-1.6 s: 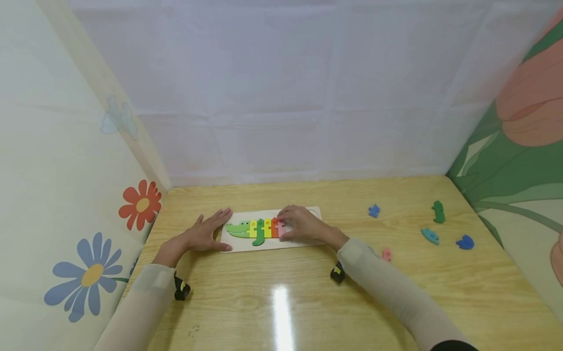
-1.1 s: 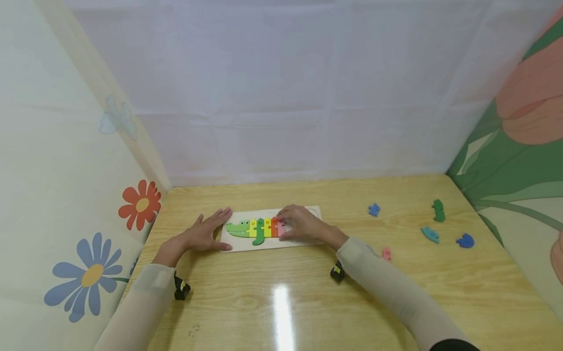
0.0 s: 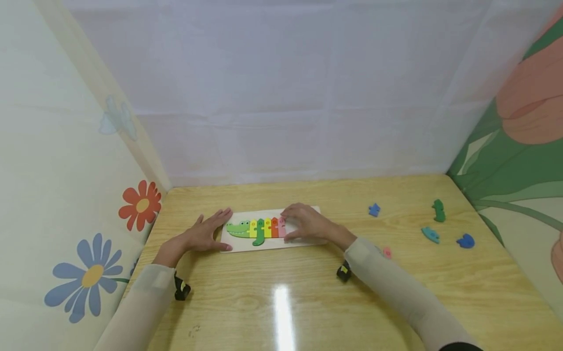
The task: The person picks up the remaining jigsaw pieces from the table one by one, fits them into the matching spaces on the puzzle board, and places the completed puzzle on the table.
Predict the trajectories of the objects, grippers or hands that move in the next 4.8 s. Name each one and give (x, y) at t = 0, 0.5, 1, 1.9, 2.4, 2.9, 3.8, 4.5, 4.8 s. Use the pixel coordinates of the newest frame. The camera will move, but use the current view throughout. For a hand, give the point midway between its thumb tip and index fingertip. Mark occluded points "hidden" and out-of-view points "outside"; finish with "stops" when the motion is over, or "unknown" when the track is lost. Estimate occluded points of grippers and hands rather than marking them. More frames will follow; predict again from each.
right hand: (273, 229) (280, 226) (290, 225) (310, 227) (322, 229) (335, 233) (358, 243) (369, 253) (372, 258)

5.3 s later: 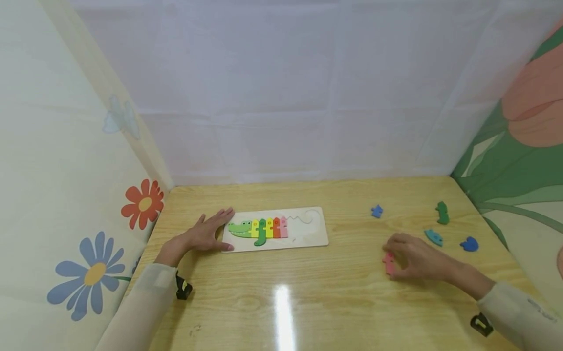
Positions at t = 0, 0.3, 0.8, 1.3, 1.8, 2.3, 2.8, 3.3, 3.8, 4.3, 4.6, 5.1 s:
darker pink puzzle piece: (390, 263) (390, 263) (390, 262) (386, 256) (381, 250) (373, 245) (362, 239) (349, 232) (339, 230) (331, 227) (326, 225) (320, 224)
right hand: (376, 263) (377, 264) (376, 262) (373, 255) (369, 249) (361, 244) (351, 239) (338, 231) (328, 229) (320, 227) (315, 226) (309, 224)

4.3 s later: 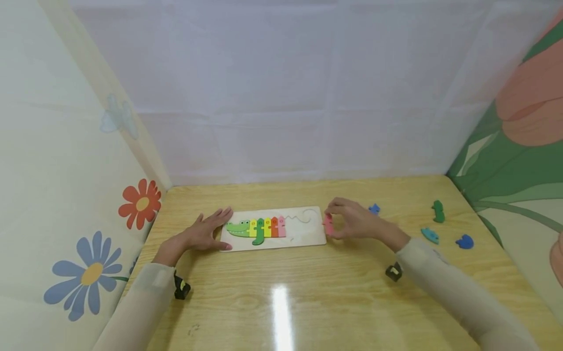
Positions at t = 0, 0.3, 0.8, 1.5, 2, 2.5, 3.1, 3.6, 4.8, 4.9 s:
darker pink puzzle piece: (329, 225) (324, 223) (318, 223) (308, 219) (303, 220) (298, 221) (293, 223) (289, 225) stops
right hand: (318, 226) (313, 225) (307, 223) (298, 220) (291, 221) (287, 222) (281, 223) (278, 226) stops

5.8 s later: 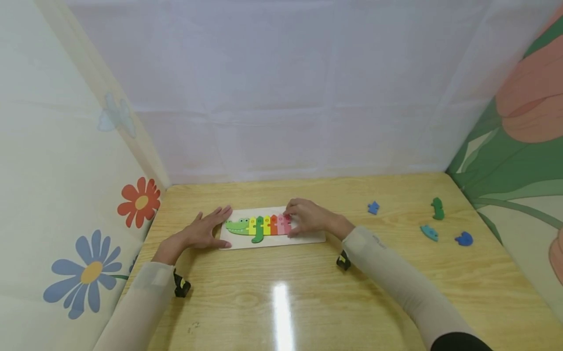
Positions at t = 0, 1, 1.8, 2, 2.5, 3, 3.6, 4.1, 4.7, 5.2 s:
right hand: (276, 226) (282, 224) (299, 219) (304, 217) (321, 213) (342, 207) (368, 203) (385, 202) (405, 199) (418, 202)

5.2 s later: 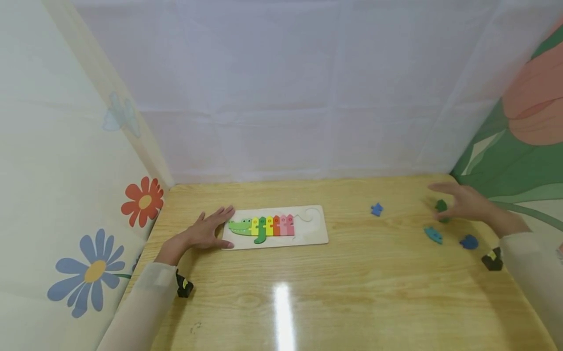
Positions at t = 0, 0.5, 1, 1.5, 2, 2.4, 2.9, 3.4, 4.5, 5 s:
dark green puzzle piece: (442, 209) (442, 209) (442, 209) (443, 211) (443, 211) (443, 213) (445, 211) (440, 211) (424, 209) (415, 208)
right hand: (422, 203) (428, 206) (431, 210) (432, 212) (431, 213) (431, 213) (432, 212) (427, 212) (410, 209) (402, 209)

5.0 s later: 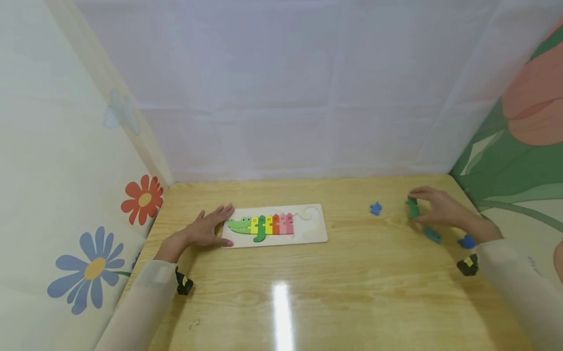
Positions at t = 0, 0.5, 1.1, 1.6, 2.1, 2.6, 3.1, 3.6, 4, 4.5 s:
dark green puzzle piece: (413, 208) (404, 208) (392, 207) (384, 208) (374, 211) (364, 213) (352, 213) (341, 215) (333, 216) (322, 218)
right hand: (401, 208) (392, 208) (382, 207) (373, 208) (362, 211) (352, 213) (342, 213) (330, 215) (322, 217) (311, 219)

